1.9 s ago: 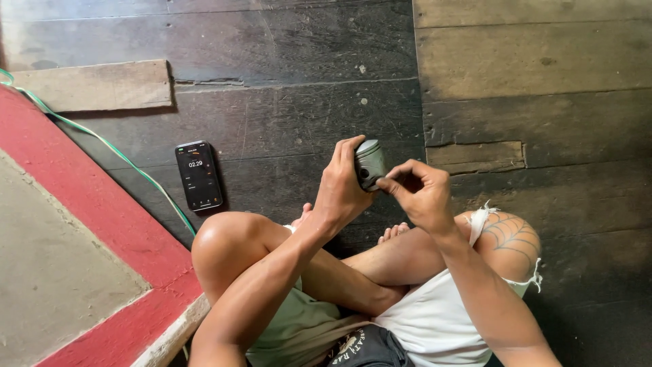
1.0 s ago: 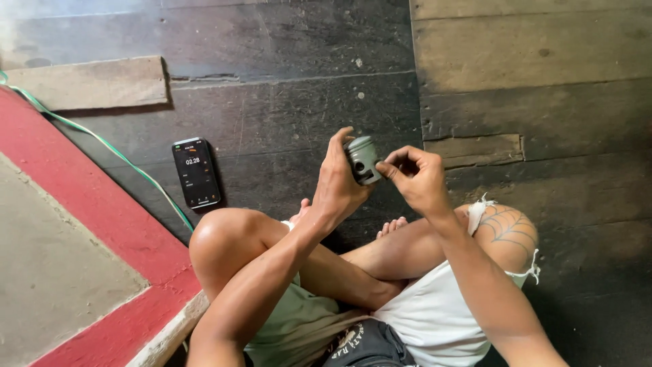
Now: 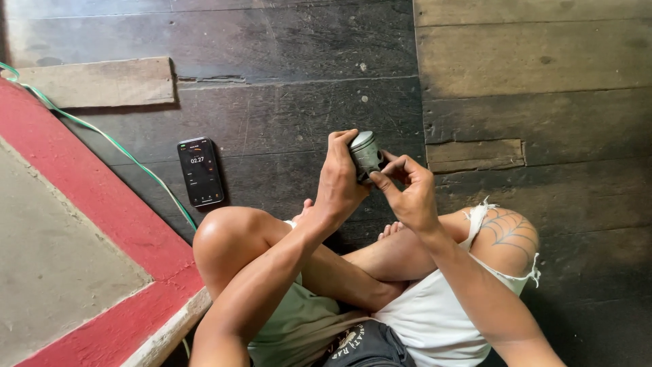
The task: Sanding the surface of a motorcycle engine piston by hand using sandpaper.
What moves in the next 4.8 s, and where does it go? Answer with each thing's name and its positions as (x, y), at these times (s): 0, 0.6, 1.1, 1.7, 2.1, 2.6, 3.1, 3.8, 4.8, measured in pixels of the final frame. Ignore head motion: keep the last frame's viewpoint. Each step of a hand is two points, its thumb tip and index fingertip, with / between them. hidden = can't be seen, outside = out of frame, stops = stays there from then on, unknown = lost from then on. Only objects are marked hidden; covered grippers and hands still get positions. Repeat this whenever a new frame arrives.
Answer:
grey metal engine piston: (366, 155) (361, 154) (364, 156) (362, 155) (363, 154) (363, 155) (362, 160) (363, 165) (376, 165)
small dark sandpaper piece: (375, 174) (374, 170) (386, 152) (384, 154) (386, 152) (387, 152) (386, 150) (417, 143) (402, 169)
left hand: (365, 184)/(354, 132) (362, 180)/(345, 133) (368, 177)/(350, 133) (369, 176)/(348, 134) (369, 173)/(346, 132) (366, 173)/(347, 132) (369, 168)/(349, 137) (396, 183)/(352, 136) (391, 180)/(374, 133)
right hand: (366, 173)/(378, 173) (367, 170)/(377, 173) (387, 154)/(391, 166) (382, 154)/(386, 166) (386, 152)/(387, 165) (387, 147)/(384, 161) (385, 145)/(386, 159) (413, 144)/(417, 143) (397, 171)/(405, 168)

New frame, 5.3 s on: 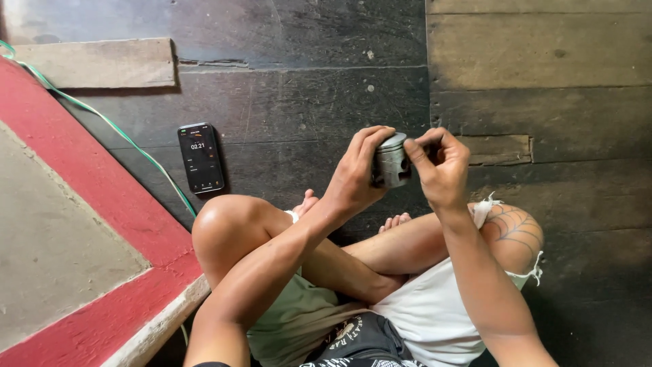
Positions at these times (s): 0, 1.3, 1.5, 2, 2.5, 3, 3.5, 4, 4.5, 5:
grey metal engine piston: (392, 161) (428, 141) (437, 141) (376, 153) (376, 163) (374, 161) (372, 163) stops
left hand: (381, 177)/(392, 129) (283, 110)/(371, 87) (298, 113)/(371, 94) (374, 138)/(385, 140) (375, 137)/(381, 163) (383, 140)/(381, 164) (380, 141)/(378, 165) (385, 144)/(378, 165) (381, 144)/(373, 168) (377, 141)/(373, 166)
right hand: (406, 142)/(413, 149) (456, 127)/(433, 124) (471, 124)/(451, 123) (386, 151)/(394, 152) (383, 149)/(396, 149) (373, 176)/(388, 171) (376, 165)/(391, 159) (374, 177)/(392, 142) (369, 177)/(377, 148) (366, 180)/(375, 143)

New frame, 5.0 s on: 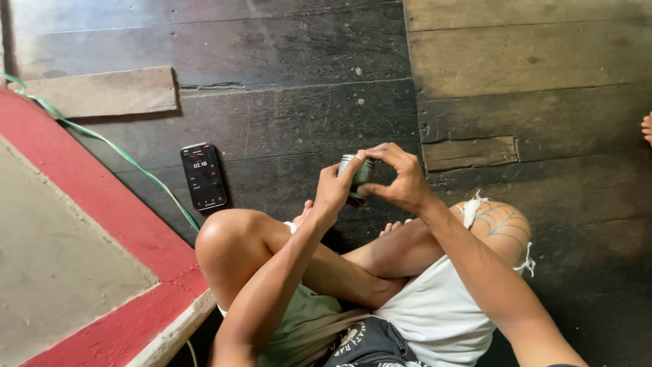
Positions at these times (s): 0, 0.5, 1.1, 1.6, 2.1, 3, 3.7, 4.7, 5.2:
grey metal engine piston: (357, 176) (355, 172) (359, 174) (359, 174) (356, 177) (353, 168) (334, 161) (343, 166) (342, 167)
left hand: (363, 153)/(361, 177) (358, 148)/(361, 176) (359, 150)/(363, 175) (358, 149)/(364, 175) (352, 148)/(363, 177) (341, 139)/(358, 160) (326, 141)/(338, 153) (337, 145)/(351, 159) (331, 149)/(350, 164)
right hand: (354, 191)/(361, 155) (364, 167)/(358, 151) (358, 177)/(360, 150) (354, 178)/(356, 150) (360, 167)/(355, 150) (356, 173)/(355, 163) (335, 196)/(341, 155) (351, 171)/(340, 156) (344, 173)/(339, 161)

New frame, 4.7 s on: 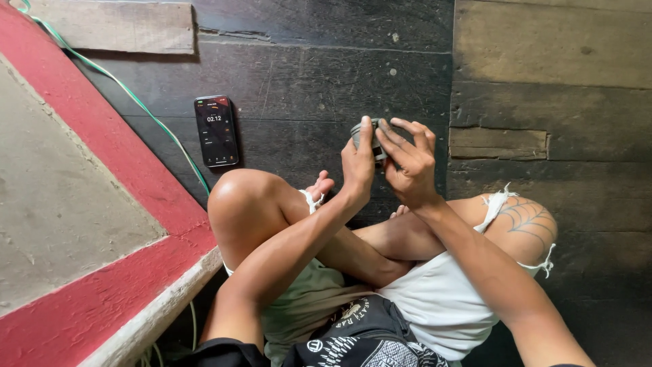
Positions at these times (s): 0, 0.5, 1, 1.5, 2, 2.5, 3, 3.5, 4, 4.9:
grey metal engine piston: (371, 142) (368, 143) (361, 137) (355, 131) (359, 131) (358, 129) (369, 133) (384, 128) (391, 127) (368, 132)
left hand: (368, 119)/(379, 136) (362, 122)/(376, 141) (350, 118)/(371, 136) (344, 111)/(362, 130) (351, 111)/(367, 128) (350, 108)/(368, 126) (363, 112)/(377, 132) (406, 134)/(382, 113) (413, 132)/(379, 112) (352, 105)/(374, 121)
right hand: (381, 148)/(373, 130) (374, 149)/(371, 136) (368, 152)/(370, 148) (366, 152)/(365, 142) (365, 152)/(368, 133) (366, 154)/(369, 131) (363, 156)/(380, 120) (412, 143)/(401, 104) (441, 128)/(405, 110) (360, 181)/(371, 127)

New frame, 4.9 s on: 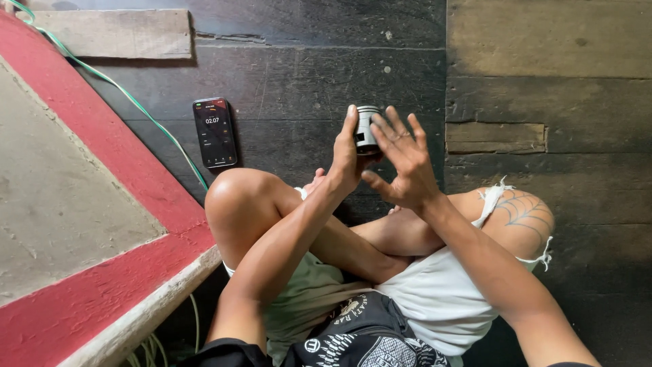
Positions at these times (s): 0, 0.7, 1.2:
grey metal engine piston: (367, 131) (371, 129) (377, 120)
left hand: (351, 104)/(374, 120) (362, 114)/(375, 126) (408, 140)/(375, 105)
right hand: (358, 179)/(370, 126) (370, 159)/(379, 116) (415, 153)/(392, 106)

